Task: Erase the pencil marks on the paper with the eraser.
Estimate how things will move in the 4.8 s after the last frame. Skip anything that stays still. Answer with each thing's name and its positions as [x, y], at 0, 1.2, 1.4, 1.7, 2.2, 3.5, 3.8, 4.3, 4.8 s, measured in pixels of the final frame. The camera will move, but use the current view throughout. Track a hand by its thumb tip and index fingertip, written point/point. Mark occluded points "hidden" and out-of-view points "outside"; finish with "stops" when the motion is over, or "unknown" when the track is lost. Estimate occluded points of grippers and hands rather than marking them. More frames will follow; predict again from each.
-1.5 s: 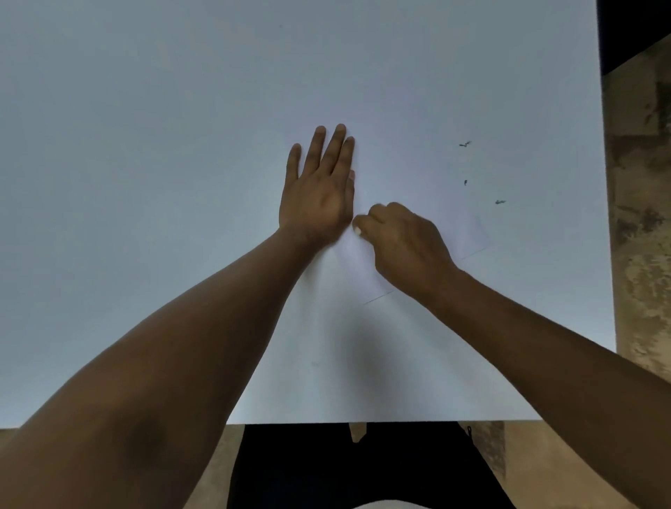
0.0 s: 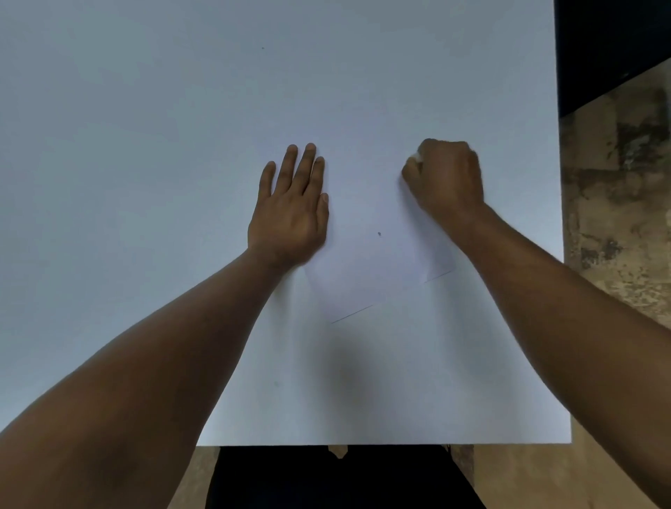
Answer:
small white eraser: [415, 158] [349, 281] [449, 245] [341, 295] [410, 237] [456, 208] [470, 214] [496, 206] [508, 208]
white sheet of paper: [354, 213] [354, 213] [354, 213] [354, 213] [354, 213] [367, 218] stops
left hand: [319, 194]/[313, 156] [322, 221]/[306, 183] [321, 221]/[304, 184] [321, 221]/[304, 184] [322, 223]/[307, 185] [397, 219]/[392, 191] [467, 207]/[465, 203] [466, 204]/[475, 203] [439, 207]/[464, 184]
right hand: [421, 159]/[426, 176] [353, 282]/[356, 281] [452, 247]/[452, 246] [342, 292]/[347, 295] [406, 237]/[409, 239] [462, 209]/[454, 203] [475, 215]/[464, 213] [510, 206]/[499, 203] [522, 208]/[514, 203]

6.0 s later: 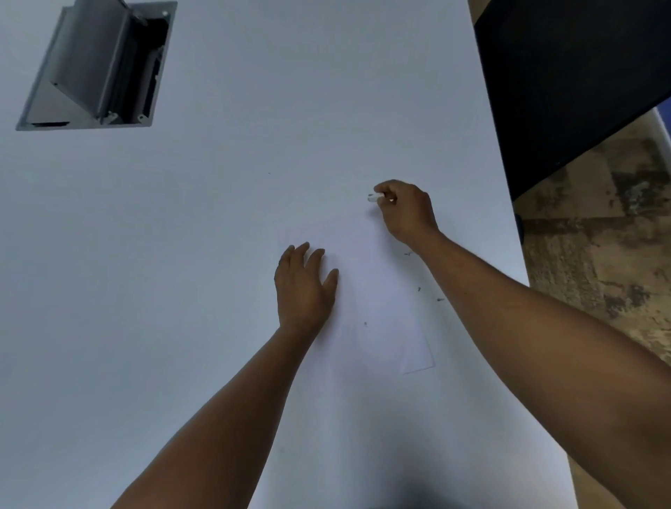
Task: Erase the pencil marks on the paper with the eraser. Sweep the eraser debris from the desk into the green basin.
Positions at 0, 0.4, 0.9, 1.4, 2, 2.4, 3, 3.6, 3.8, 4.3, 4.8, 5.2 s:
small white eraser: [374, 197] [360, 187] stops
white sheet of paper: [353, 291] [343, 281] [333, 285] stops
dark eraser crumbs: [421, 283] [421, 283] [421, 283] [421, 283] [421, 283] [421, 283] [421, 283] [421, 283] [421, 283] [431, 286] [441, 289] [461, 291]
left hand: [333, 270]/[318, 251] [321, 260]/[309, 237] [309, 256]/[307, 233] [320, 312]/[307, 281] [318, 316]/[305, 279] [316, 314]/[298, 279] [305, 313]/[289, 279] [409, 320]/[387, 278] [422, 297]/[393, 261] [461, 301]/[445, 266] [447, 322]/[420, 288] [468, 310]/[446, 274]
right hand: [384, 196]/[377, 189] [371, 190]/[361, 182] [372, 222]/[366, 207] [344, 306]/[336, 300] [336, 341]/[351, 305] [362, 341]/[385, 303] [414, 345]/[441, 308] [469, 362]/[498, 331] [465, 362]/[498, 330] [468, 361]/[499, 330] [474, 361]/[501, 330] [476, 360]/[499, 330]

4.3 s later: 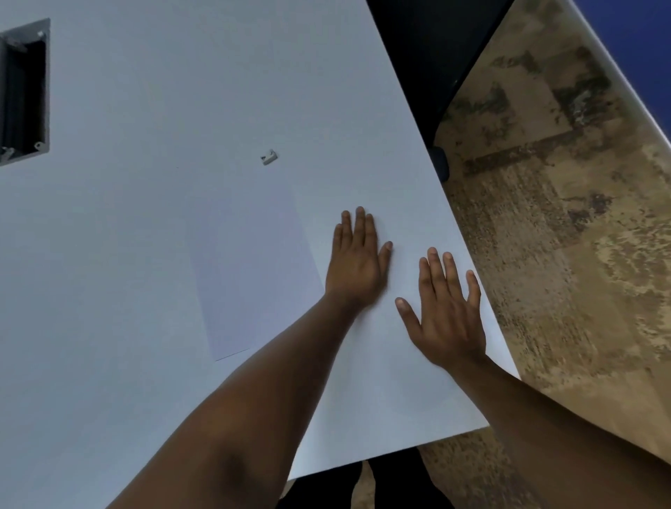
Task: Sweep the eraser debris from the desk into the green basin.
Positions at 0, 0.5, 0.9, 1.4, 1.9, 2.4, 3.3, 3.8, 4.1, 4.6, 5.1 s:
dark eraser crumbs: [358, 236] [366, 237] [383, 233] [378, 225] [404, 228] [396, 226] [410, 227] [403, 227] stops
left hand: [386, 243]/[366, 213] [375, 266]/[346, 241] [390, 249]/[364, 220] [394, 256]/[371, 227] [399, 239]/[380, 206] [389, 285]/[366, 251] [408, 244]/[392, 211] [400, 245]/[386, 208] [329, 269]/[305, 238] [347, 285]/[333, 250] [423, 261]/[408, 226]
right hand: [403, 298]/[429, 261] [409, 297]/[430, 261] [411, 296]/[429, 261] [412, 296]/[429, 261] stops

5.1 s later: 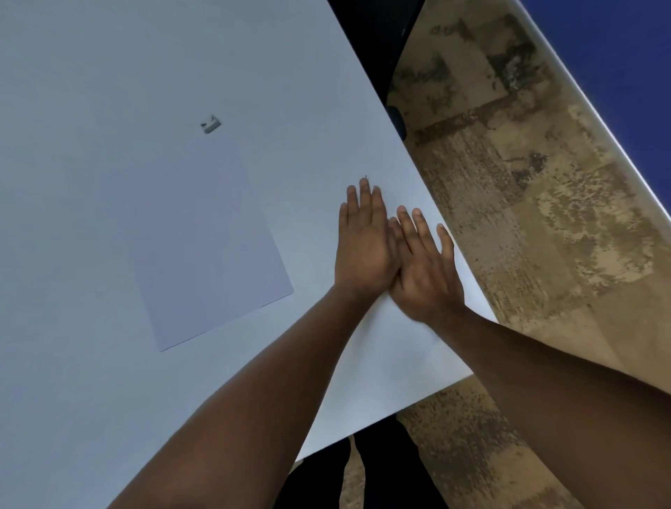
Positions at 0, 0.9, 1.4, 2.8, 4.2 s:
green plastic basin: [461, 368] [461, 368] [461, 368] [461, 368] [562, 349]
left hand: [394, 218]/[374, 184] [366, 221]/[339, 194] [369, 217]/[332, 195] [483, 322]/[461, 301] [509, 339]/[495, 329]
right hand: [390, 259]/[400, 219] [394, 253]/[401, 219] [452, 230]/[446, 205] [489, 323]/[495, 305] [594, 338]/[587, 343]

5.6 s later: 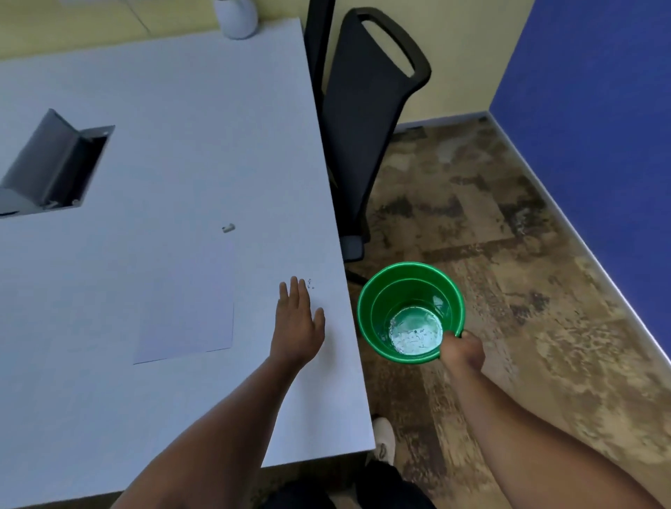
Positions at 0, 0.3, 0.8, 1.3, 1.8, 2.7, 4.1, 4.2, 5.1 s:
green plastic basin: [411, 313] [398, 305] [386, 305] [387, 307] [387, 305] [377, 293] [376, 294] [374, 296] [379, 292]
left hand: [318, 307]/[297, 281] [309, 305]/[289, 284] [349, 313]/[332, 288] [322, 300]/[298, 283] [381, 321]/[364, 296] [352, 297]/[326, 282] [322, 301]/[290, 298] [346, 309]/[310, 302] [366, 307]/[341, 286]
right hand: [447, 335]/[445, 339] [429, 326]/[428, 327] [418, 326]/[413, 326] [418, 329]/[413, 330] [421, 326]/[414, 323] [407, 312]/[402, 311] [407, 313]/[402, 310] [406, 314]/[400, 312] [413, 310]/[407, 306]

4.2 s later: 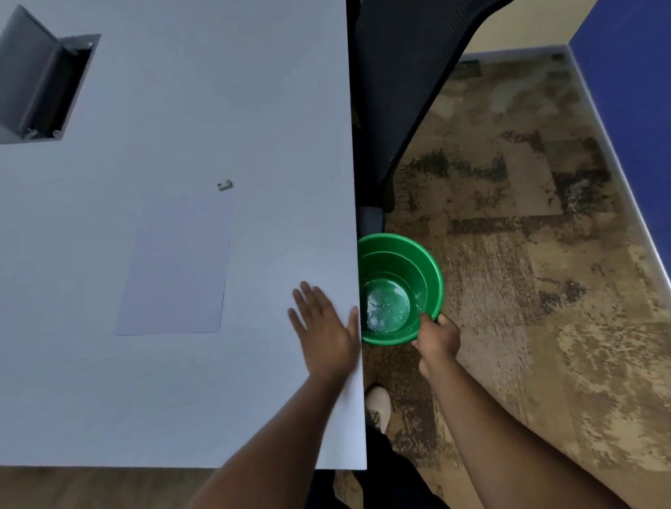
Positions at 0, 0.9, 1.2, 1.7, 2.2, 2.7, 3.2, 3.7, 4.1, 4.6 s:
green plastic basin: [389, 290] [396, 288] [399, 291] [402, 290] [409, 294] [446, 308] [470, 393] [462, 498] [440, 454] [400, 416]
left hand: [352, 307]/[313, 290] [377, 307]/[350, 276] [358, 283]/[333, 256] [376, 286]/[343, 259] [394, 316]/[375, 283] [412, 332]/[423, 310] [420, 404]/[410, 360] [384, 502]/[386, 474] [389, 469]/[387, 446] [368, 430]/[365, 420]
right hand: [424, 316]/[418, 311] [433, 313]/[427, 308] [434, 319]/[427, 316] [439, 319]/[431, 315] [445, 324]/[438, 319] [488, 342]/[480, 339] [515, 446]/[508, 438] outside [484, 479]/[481, 476] [430, 432]/[431, 426]

